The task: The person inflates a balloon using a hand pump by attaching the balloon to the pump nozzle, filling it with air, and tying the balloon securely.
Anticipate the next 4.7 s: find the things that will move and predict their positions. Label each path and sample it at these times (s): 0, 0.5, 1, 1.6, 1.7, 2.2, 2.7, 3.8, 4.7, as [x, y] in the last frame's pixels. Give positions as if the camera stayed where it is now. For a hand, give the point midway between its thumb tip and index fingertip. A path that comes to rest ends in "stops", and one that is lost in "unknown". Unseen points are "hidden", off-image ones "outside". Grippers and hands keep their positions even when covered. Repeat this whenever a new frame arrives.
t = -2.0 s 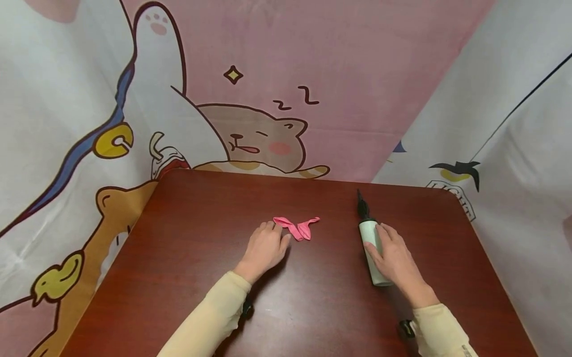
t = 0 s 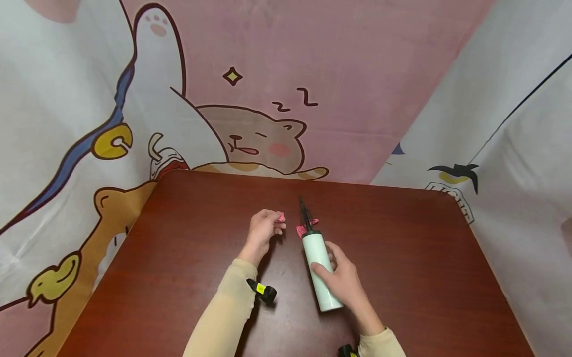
pink balloon: [282, 217] [268, 206] [270, 206] [271, 201] [272, 201] [271, 201] [275, 200] [279, 198] [262, 191]
mint green hand pump: [317, 259] [301, 275] [297, 274] [297, 270] [298, 270] [298, 268] [301, 269] [305, 269] [296, 261]
left hand: [287, 215] [270, 204] [272, 202] [281, 206] [282, 206] [285, 205] [288, 199] [293, 204] [277, 198]
right hand: [325, 254] [306, 268] [303, 268] [303, 263] [303, 263] [304, 261] [308, 261] [312, 260] [302, 275]

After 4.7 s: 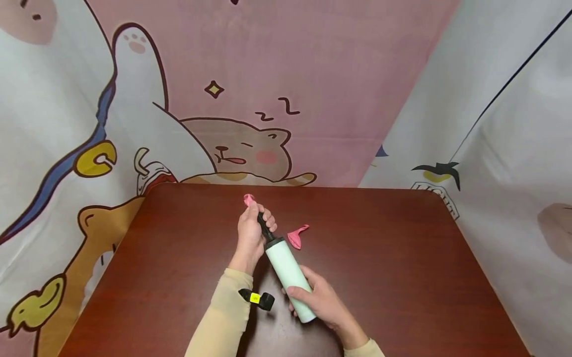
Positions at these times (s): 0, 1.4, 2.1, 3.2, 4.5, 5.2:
pink balloon: [248, 199] [221, 175] [227, 174] [223, 176] [221, 175] [210, 175]
mint green hand pump: [285, 268] [284, 273] [286, 249] [284, 247] [289, 253] [292, 258]
left hand: [264, 206] [244, 194] [250, 194] [249, 194] [247, 195] [239, 195]
right hand: [292, 282] [294, 287] [297, 260] [295, 255] [301, 263] [303, 265]

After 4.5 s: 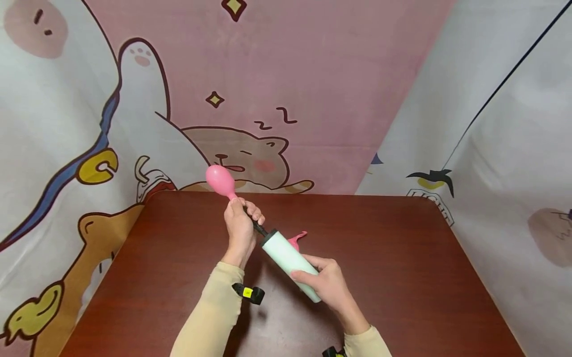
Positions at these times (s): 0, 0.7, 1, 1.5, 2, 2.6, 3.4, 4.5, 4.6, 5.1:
pink balloon: [221, 180] [210, 181] [220, 186] [181, 183] [214, 189] [178, 181] [206, 177] [188, 175] [189, 175] [215, 180]
mint green hand pump: [287, 258] [290, 262] [285, 259] [299, 269] [283, 259] [295, 266] [290, 267] [296, 272] [296, 271] [284, 257]
left hand: [246, 200] [238, 200] [246, 205] [217, 196] [244, 207] [213, 196] [233, 199] [222, 196] [221, 195] [247, 204]
right hand: [299, 268] [301, 269] [298, 269] [313, 277] [295, 268] [308, 275] [303, 276] [309, 281] [309, 282] [296, 268]

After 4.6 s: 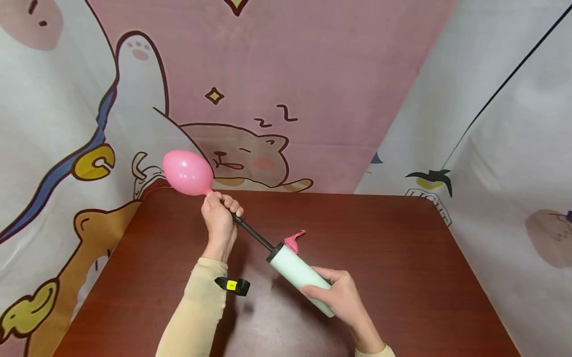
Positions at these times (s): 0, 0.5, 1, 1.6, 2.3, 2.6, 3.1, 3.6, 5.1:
pink balloon: [188, 173] [214, 178] [180, 174] [208, 185] [208, 176] [215, 179] [172, 172] [209, 180] [180, 181]
mint green hand pump: [295, 271] [283, 256] [297, 273] [282, 267] [285, 266] [282, 263] [298, 277] [287, 266] [308, 275]
left hand: [220, 193] [246, 202] [216, 196] [239, 207] [238, 204] [245, 206] [212, 195] [242, 205] [219, 205]
right hand: [308, 281] [295, 267] [312, 283] [294, 277] [297, 277] [295, 274] [309, 284] [299, 275] [324, 281]

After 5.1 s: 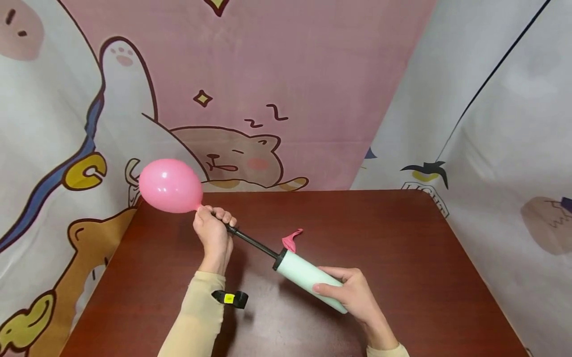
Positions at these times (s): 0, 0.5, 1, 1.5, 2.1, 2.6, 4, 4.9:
pink balloon: [171, 185] [202, 195] [166, 185] [194, 193] [157, 177] [198, 186] [168, 178] [191, 185]
mint green hand pump: [304, 275] [284, 269] [294, 276] [277, 268] [289, 274] [276, 267] [296, 272] [287, 270]
left hand: [212, 208] [238, 220] [211, 209] [231, 217] [203, 201] [234, 215] [212, 206] [231, 213]
right hand: [320, 280] [297, 276] [311, 283] [291, 275] [304, 280] [289, 274] [313, 277] [302, 275]

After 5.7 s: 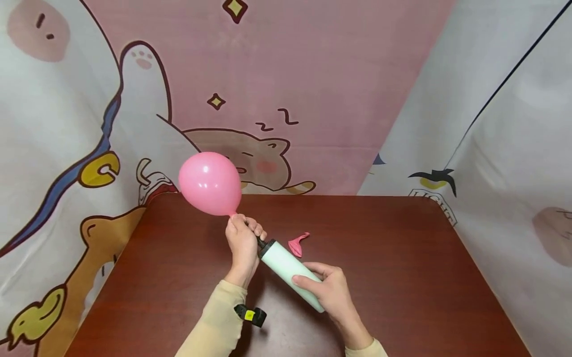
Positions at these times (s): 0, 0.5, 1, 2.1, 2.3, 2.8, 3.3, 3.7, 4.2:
pink balloon: [210, 183] [172, 187] [208, 186] [215, 178] [201, 184] [182, 183] [205, 188] [172, 182] [203, 189]
mint green hand pump: [288, 268] [305, 279] [293, 273] [293, 271] [291, 270] [304, 283] [289, 275] [301, 284] [287, 273]
left hand: [246, 216] [218, 212] [244, 218] [249, 215] [242, 213] [224, 212] [243, 218] [213, 213] [244, 220]
right hand: [302, 274] [322, 284] [309, 280] [307, 278] [308, 278] [319, 287] [305, 282] [316, 289] [302, 280]

